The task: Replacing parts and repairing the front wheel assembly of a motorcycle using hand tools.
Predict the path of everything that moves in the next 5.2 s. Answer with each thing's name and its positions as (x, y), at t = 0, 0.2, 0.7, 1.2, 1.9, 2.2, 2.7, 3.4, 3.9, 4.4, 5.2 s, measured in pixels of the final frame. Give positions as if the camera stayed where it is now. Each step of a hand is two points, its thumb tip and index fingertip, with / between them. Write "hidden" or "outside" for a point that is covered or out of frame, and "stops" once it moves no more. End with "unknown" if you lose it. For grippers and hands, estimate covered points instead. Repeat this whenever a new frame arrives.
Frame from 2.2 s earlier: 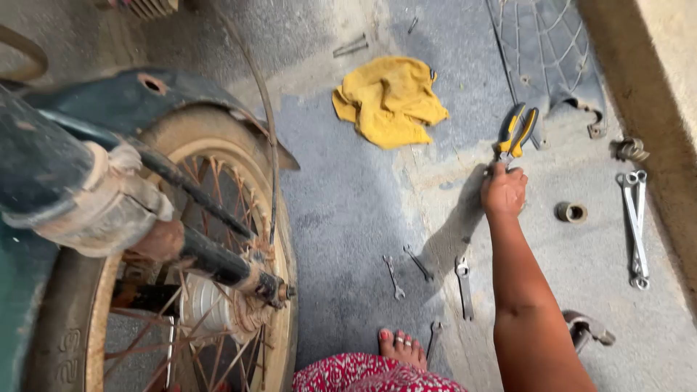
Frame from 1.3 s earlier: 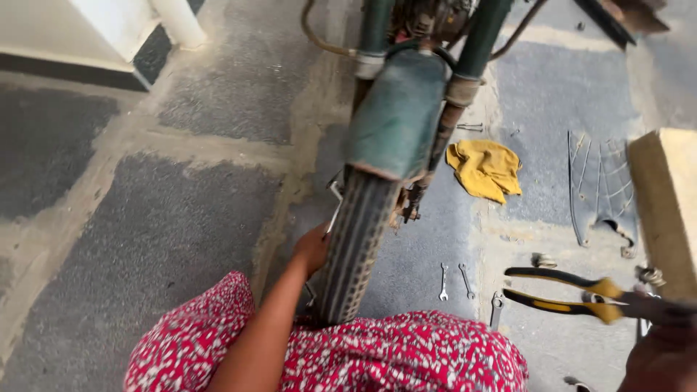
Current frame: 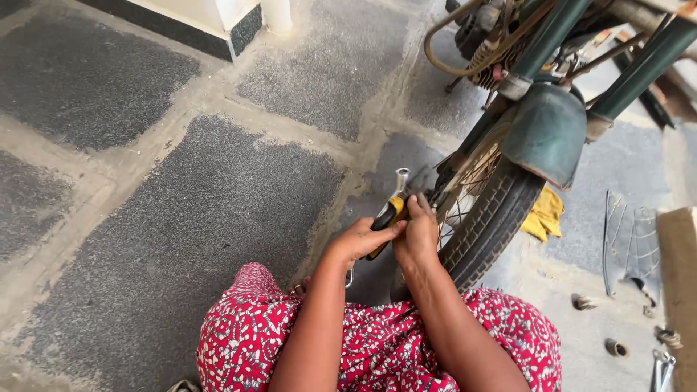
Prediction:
yellow and black pliers: (392, 212) (380, 198) (380, 180) (363, 176) (392, 211) (396, 215) (408, 217) (408, 217) (409, 216) (411, 216) (412, 223)
long offset ring spanner: (376, 226) (371, 216) (386, 197) (535, 196) (604, 261) (597, 252) (601, 235) (603, 230) (605, 232) (629, 236) (518, 288)
left hand: (400, 224)/(397, 234) (389, 206)/(387, 208) (392, 185)/(397, 200) (382, 181)/(388, 191) (401, 223)/(385, 221) (402, 229)/(395, 224) (409, 240)/(399, 222) (408, 239)/(397, 223) (412, 237)/(399, 223) (414, 239)/(409, 237) (418, 233)/(402, 255)
right hand: (415, 197)/(412, 186) (413, 197)/(410, 179) (402, 206)/(382, 201) (515, 217)/(510, 196) (630, 246)/(621, 236) (620, 240)/(613, 227) (612, 227)/(605, 215) (609, 225)/(603, 211) (610, 228)/(605, 213) (623, 237)/(619, 223) (523, 295)/(518, 293)

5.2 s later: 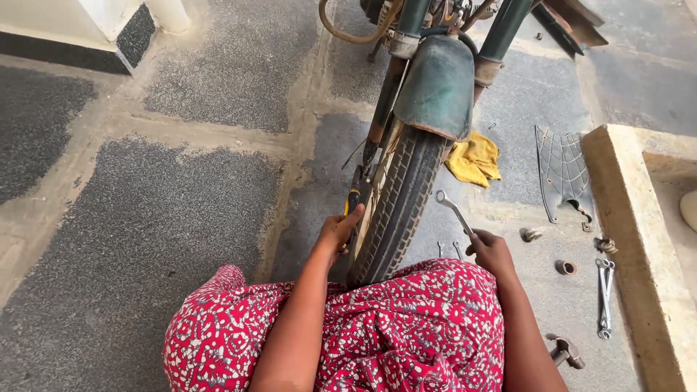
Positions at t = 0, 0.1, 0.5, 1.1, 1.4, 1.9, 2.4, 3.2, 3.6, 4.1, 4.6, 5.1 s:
yellow and black pliers: (353, 198) (354, 198) (350, 199) (316, 199) (330, 203) (336, 204) (344, 203) (353, 203) stops
long offset ring spanner: (468, 230) (468, 229) (474, 226) (475, 234) (476, 233) (470, 236) (463, 242) (450, 240) (460, 244) (461, 248) (456, 240) (460, 218)
left hand: (361, 207)/(352, 232) (362, 206)/(353, 231) (362, 208)/(354, 231) (326, 209)/(326, 222) (337, 217)/(332, 232) (342, 216)/(341, 222) (348, 217)/(346, 222) (354, 217)/(355, 211) (355, 223)/(340, 206) (358, 226)/(339, 206) (357, 223)/(359, 222) (354, 215)/(356, 216)
right hand: (473, 235)/(469, 235) (471, 233)/(467, 232) (478, 234)/(476, 232) (480, 241)/(481, 239) (480, 243)/(480, 240) (475, 246)/(473, 242) (469, 250)/(466, 245) (455, 254)/(455, 243) (465, 257)/(465, 247) (465, 258)/(465, 247) (460, 255)/(461, 243) (448, 229)/(449, 221)

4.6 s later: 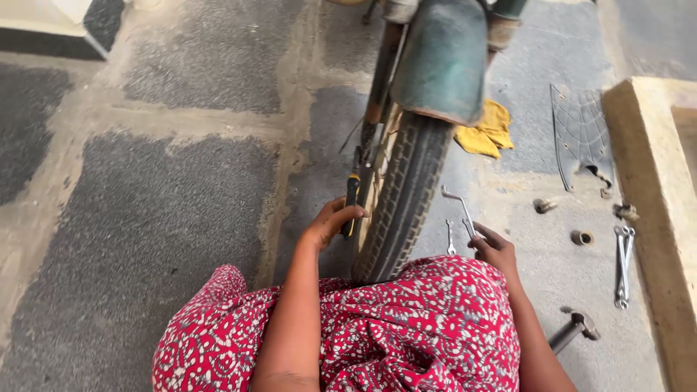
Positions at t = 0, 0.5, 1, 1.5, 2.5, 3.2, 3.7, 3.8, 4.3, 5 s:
yellow and black pliers: (353, 189) (352, 186) (351, 180) (353, 179) (357, 178) (341, 193) (341, 200) (339, 196) (340, 191) (342, 187)
long offset ring spanner: (469, 222) (473, 199) (451, 178) (492, 186) (472, 210) outside (441, 227) (442, 210) (446, 221) (460, 228)
left hand: (361, 213)/(364, 210) (358, 203)/(361, 203) (361, 199)/(364, 193) (364, 199)/(365, 193) (373, 192)/(371, 196) (353, 188)/(354, 194) (355, 203)/(354, 205) (355, 203)/(357, 207) (352, 205)/(348, 201) (354, 202)/(352, 203)
right hand: (474, 238)/(474, 225) (460, 212)/(461, 202) (435, 176)/(437, 166) (479, 180)/(475, 175) (473, 232)/(477, 213) outside (439, 213)/(439, 212) (441, 205)/(443, 198) (446, 212)/(449, 207) (455, 220)/(459, 219)

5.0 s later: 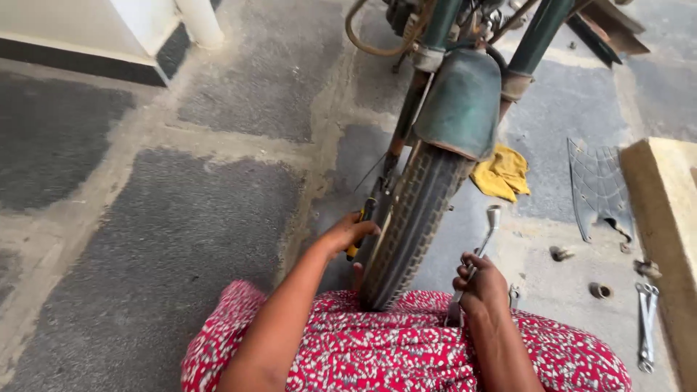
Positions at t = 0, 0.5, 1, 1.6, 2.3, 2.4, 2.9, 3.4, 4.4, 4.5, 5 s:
yellow and black pliers: (365, 216) (367, 209) (367, 208) (377, 212) (377, 229) (373, 226) stops
long offset ring spanner: (475, 265) (453, 257) (448, 253) (458, 249) hidden hidden hidden (455, 241) (458, 242) (458, 241) (510, 239)
left hand: (375, 230)/(372, 231) (375, 224)/(377, 223) (375, 223)/(375, 226) (394, 225)/(388, 226) (389, 243)/(389, 245) (383, 242)/(384, 239) (378, 248)/(380, 239) (375, 244)/(376, 235) stops
right hand: (470, 256)/(474, 255) (448, 259)/(457, 248) (444, 256)/(452, 243) (454, 255)/(457, 241) (459, 252)/(457, 246) (458, 252)/(456, 246) (458, 249)/(454, 241) (456, 250)/(453, 241) (458, 247)/(453, 238) (458, 246)/(453, 237) (511, 237)/(519, 230)

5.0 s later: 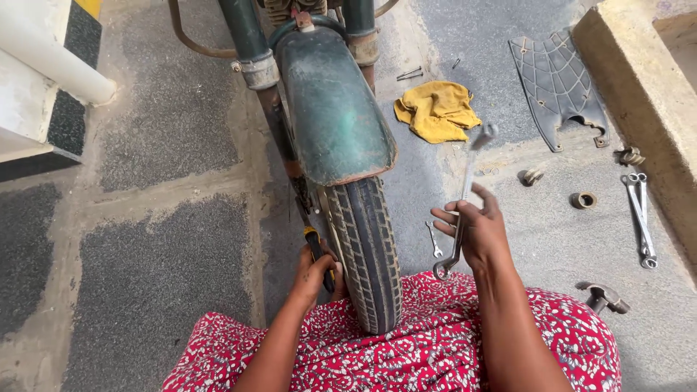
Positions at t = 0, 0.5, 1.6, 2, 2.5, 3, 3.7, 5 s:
long offset ring spanner: (463, 204) (485, 195) (415, 211) (413, 214) (412, 213) (414, 211) (407, 214) hidden
right hand: (462, 202)/(471, 187) (477, 197)/(472, 175) (414, 212)/(412, 207) (411, 215)/(406, 213) (410, 214)/(408, 210) (412, 212)/(413, 207) (408, 214)/(403, 214) (418, 224)/(416, 248)

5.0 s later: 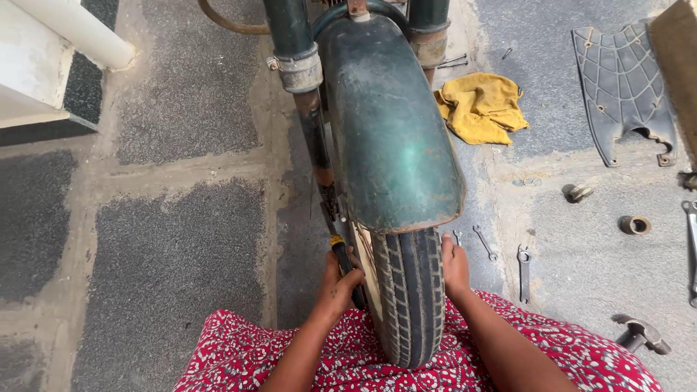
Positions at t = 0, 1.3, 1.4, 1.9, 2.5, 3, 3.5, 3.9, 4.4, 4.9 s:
long offset ring spanner: hidden hidden hidden (470, 92) (493, 251) (461, 269) (425, 226) (421, 209) (433, 119) (462, 151)
left hand: (357, 272)/(349, 249) (341, 275)/(338, 251) (340, 276)/(337, 251) (346, 276)/(340, 256) (352, 277)/(347, 261) (349, 277)/(342, 262) (350, 282)/(344, 265) stops
right hand: (446, 234)/(441, 258) (406, 142)/(402, 137) (405, 111)/(405, 104) (467, 113)/(459, 93) (566, 292)/(549, 262) (481, 322)/(483, 313) (462, 268)/(458, 256) (436, 202)/(423, 211) (446, 165)/(433, 161) (500, 163)/(444, 161)

